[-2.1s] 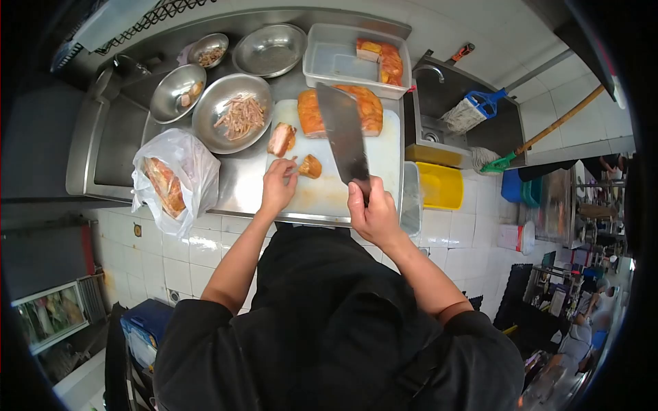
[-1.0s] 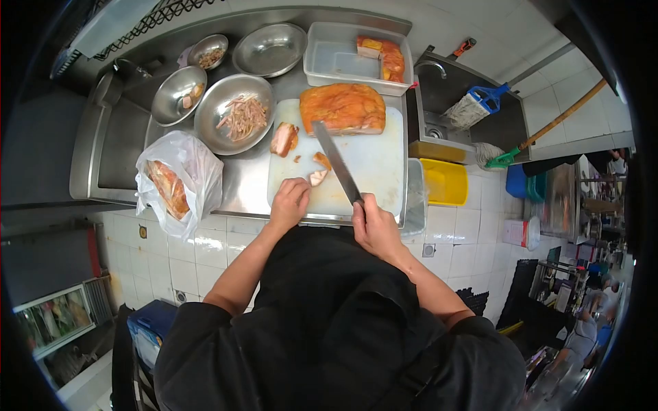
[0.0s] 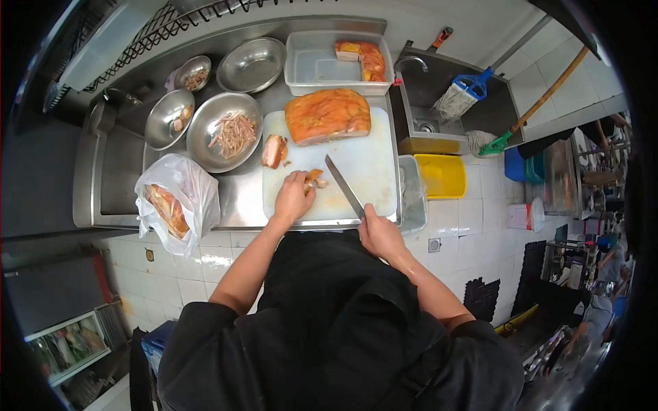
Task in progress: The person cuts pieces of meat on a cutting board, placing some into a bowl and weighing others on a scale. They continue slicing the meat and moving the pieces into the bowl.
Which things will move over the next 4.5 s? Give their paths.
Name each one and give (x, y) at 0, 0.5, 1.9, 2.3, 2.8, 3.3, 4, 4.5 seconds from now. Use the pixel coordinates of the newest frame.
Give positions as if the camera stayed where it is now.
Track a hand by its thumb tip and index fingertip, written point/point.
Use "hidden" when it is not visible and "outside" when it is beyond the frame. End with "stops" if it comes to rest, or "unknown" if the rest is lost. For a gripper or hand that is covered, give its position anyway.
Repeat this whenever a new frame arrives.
steel cleaver: (347, 190) (330, 172) (373, 195) (349, 200) (328, 144) (364, 186) (404, 197) (399, 194)
large roast pork slab: (328, 115) (328, 115) (328, 115) (328, 115) (328, 115) (333, 116) (353, 178) (325, 181)
small bunch of pork bits: (316, 179) (310, 177) (307, 167) (330, 176) (265, 66) (250, 69) stops
left hand: (310, 187)/(309, 175) (304, 178)/(302, 168) (306, 160)/(290, 133) (340, 185)/(329, 166) (272, 64)/(259, 56) (315, 144)/(326, 93) (352, 205)/(362, 165) (347, 208)/(341, 151)
right hand: (362, 221)/(368, 214) (345, 205)/(352, 202) (378, 217)/(378, 215) (356, 215)/(355, 213) (345, 173)/(352, 172) (367, 214)/(375, 213) (402, 221)/(402, 214) (404, 221)/(407, 212)

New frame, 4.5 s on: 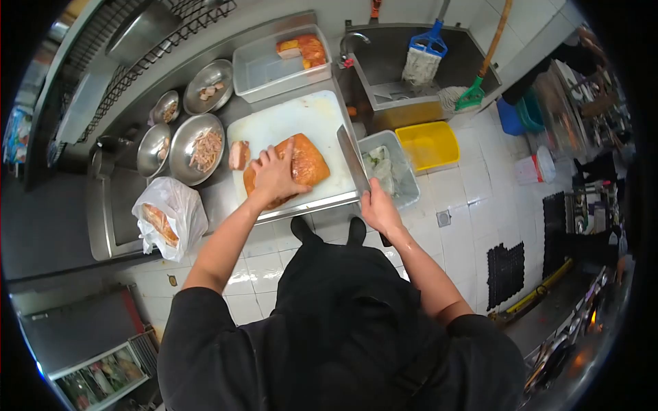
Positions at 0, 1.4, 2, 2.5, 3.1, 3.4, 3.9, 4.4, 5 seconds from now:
steel cleaver: (354, 164) (304, 144) (319, 158) (336, 145) (322, 148) (317, 132) (333, 125) (331, 129) (318, 148)
long pale pork strip: hidden hidden hidden (320, 149) (323, 154) (322, 144) (319, 125) (263, 108) (213, 96)
left hand: (308, 190)/(290, 139) (300, 153)/(298, 140) (299, 152)/(295, 140) (300, 148)/(297, 140) (315, 149)/(315, 152) (317, 150)/(314, 151) (316, 109)/(321, 111) (217, 76)/(222, 82) (311, 149)/(308, 151)
right hand: (365, 190)/(369, 180) (325, 163)/(324, 158) (339, 180)/(338, 172) (354, 168)/(354, 162) (346, 175)/(345, 168) (336, 153)/(338, 148) (342, 146)/(341, 144) (346, 151)/(351, 147) (337, 173)/(340, 168)

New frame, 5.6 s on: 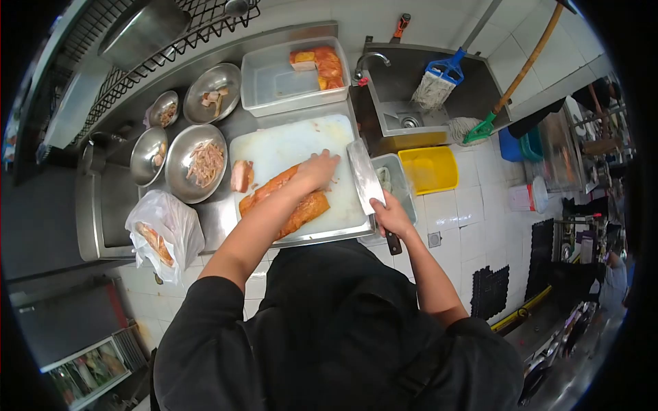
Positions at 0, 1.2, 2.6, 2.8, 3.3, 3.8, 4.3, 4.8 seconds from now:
steel cleaver: (366, 180) (338, 162) (349, 194) (351, 195) (350, 188) (345, 189) (292, 197) (294, 202)
long pale pork strip: (218, 106) hidden hidden hidden (321, 123) (320, 131) stops
left hand: (327, 183)/(331, 165) (216, 106)/(215, 102) (221, 103)/(219, 99) (225, 106)/(226, 104) (316, 122)/(316, 116) (282, 217)/(271, 183) (288, 212)/(278, 179) (287, 213)/(277, 181)
right hand: (371, 197)/(369, 193) (350, 187)/(356, 184) (360, 222)/(368, 221) (359, 222)/(367, 223) (355, 215)/(363, 215) (359, 220)/(363, 213) (312, 237)/(317, 229) (313, 244)/(320, 237)

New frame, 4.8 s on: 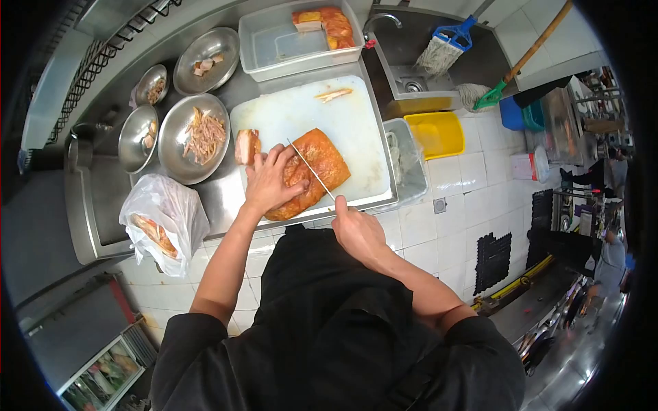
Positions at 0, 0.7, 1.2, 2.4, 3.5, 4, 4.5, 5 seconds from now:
steel cleaver: (314, 172) (308, 167) (305, 161) (391, 169) (366, 160) (366, 158) (361, 154) (360, 151)
large roast pork slab: (302, 175) (299, 176) (301, 175) (272, 162) stops
left hand: (304, 185)/(290, 149) (302, 186)/(292, 150) (305, 181)/(294, 148) (349, 169)/(342, 130) (345, 170)/(346, 143) stops
right hand: (338, 217)/(345, 209) (337, 206)/(335, 198) (332, 198)/(332, 191) (394, 191)/(400, 179) (384, 207)/(389, 200) (393, 207)/(393, 197) (387, 198)/(388, 188) (378, 192)/(379, 180)

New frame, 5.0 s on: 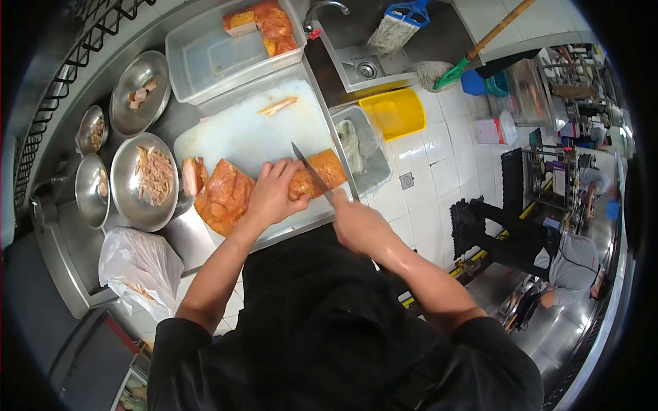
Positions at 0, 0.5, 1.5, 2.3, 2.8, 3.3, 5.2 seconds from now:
steel cleaver: (315, 173) (303, 173) (347, 187) (336, 172) (330, 165) (328, 160) hidden
roast pork block with orange skin: (328, 170) (328, 170) (328, 170) (328, 170) (246, 139) (216, 138) hidden
roast pork block with fatty side: (300, 184) (292, 183) (299, 188) (287, 147) (279, 158) (279, 158) hidden
left hand: (302, 194)/(298, 162) (300, 192)/(292, 161) (290, 194)/(303, 162) (294, 143)/(259, 128) (259, 145)/(244, 115) (210, 118)/(205, 91) unknown
right hand: (339, 214)/(338, 200) (329, 208)/(328, 196) (363, 209)/(366, 196) (352, 198)/(354, 188) (344, 188)/(346, 179) (340, 185)/(344, 177) unknown

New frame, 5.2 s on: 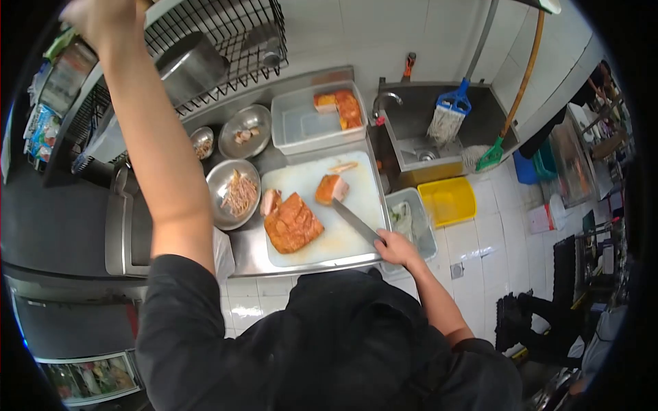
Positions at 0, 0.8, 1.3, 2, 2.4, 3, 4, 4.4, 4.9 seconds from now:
steel cleaver: hidden (356, 229) (360, 237) (379, 212) (376, 216) (371, 219) (367, 219) (353, 225) (349, 221)
roast pork block with orange skin: hidden (348, 235) (349, 234) (330, 179) (330, 117) stops

